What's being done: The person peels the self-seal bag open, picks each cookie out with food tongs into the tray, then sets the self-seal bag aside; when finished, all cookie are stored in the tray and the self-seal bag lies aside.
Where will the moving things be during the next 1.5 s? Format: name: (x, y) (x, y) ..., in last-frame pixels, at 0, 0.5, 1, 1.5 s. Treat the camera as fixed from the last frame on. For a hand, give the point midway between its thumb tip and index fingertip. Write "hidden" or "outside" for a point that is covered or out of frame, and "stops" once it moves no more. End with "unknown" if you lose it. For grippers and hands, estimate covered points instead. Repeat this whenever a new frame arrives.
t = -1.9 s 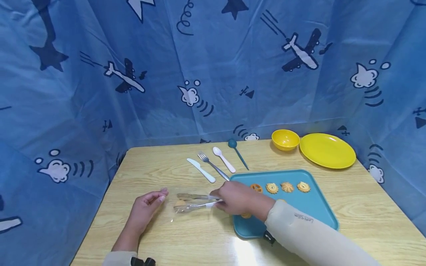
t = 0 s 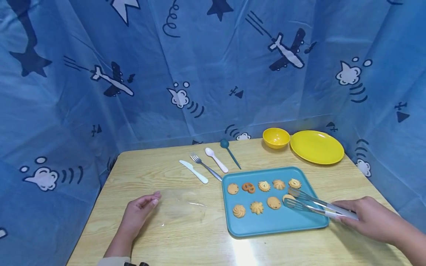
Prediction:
metal food tongs: (319, 206) (340, 188) (347, 192) (347, 194)
right hand: (326, 208) (345, 195) (357, 203) (354, 212)

